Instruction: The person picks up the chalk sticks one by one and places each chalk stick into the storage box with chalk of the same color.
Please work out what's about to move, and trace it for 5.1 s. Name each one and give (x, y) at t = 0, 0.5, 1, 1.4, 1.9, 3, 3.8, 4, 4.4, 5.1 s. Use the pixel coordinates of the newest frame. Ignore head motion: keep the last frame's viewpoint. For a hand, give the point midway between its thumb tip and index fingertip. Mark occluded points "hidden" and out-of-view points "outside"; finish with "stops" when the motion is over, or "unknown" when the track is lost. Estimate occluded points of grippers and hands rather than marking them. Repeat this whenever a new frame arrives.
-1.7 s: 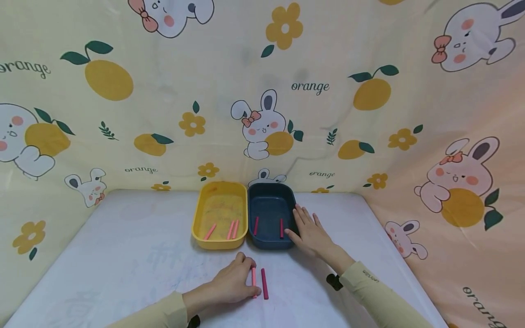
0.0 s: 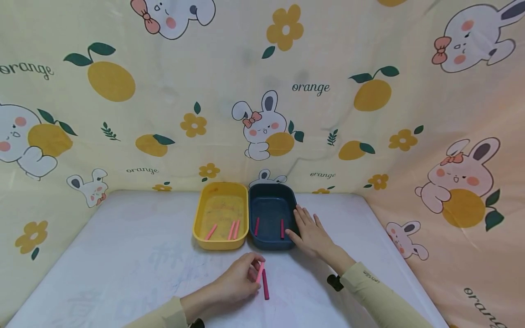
light pink chalk stick: (260, 275) (257, 265) (252, 252) (245, 241) (237, 227) (226, 220) (227, 229) stops
left hand: (268, 274) (265, 263) (261, 247) (254, 234) (244, 219) (234, 215) (234, 227) (234, 227) (234, 229) (236, 219)

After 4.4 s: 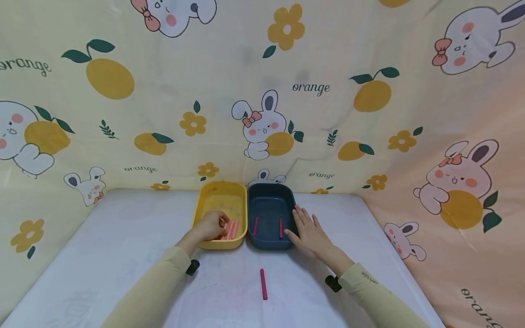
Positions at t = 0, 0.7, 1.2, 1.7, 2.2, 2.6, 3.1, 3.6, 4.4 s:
left hand: (233, 228) (235, 219) (237, 216) (250, 228) (266, 246) (272, 261) (275, 273) (276, 278) (274, 281)

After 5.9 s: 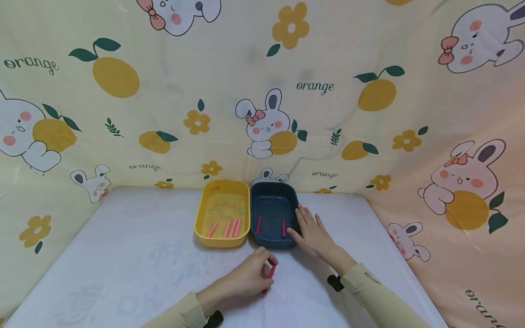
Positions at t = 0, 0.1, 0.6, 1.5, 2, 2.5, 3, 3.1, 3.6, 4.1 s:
dark red chalk stick: (269, 279) (270, 277) (272, 264) (276, 229) (276, 222) (277, 222) (277, 227) (277, 227) (281, 228) hidden
left hand: (280, 274) (280, 272) (281, 258) (283, 222) (284, 215) (284, 217) (285, 221) (286, 221) (288, 225) unknown

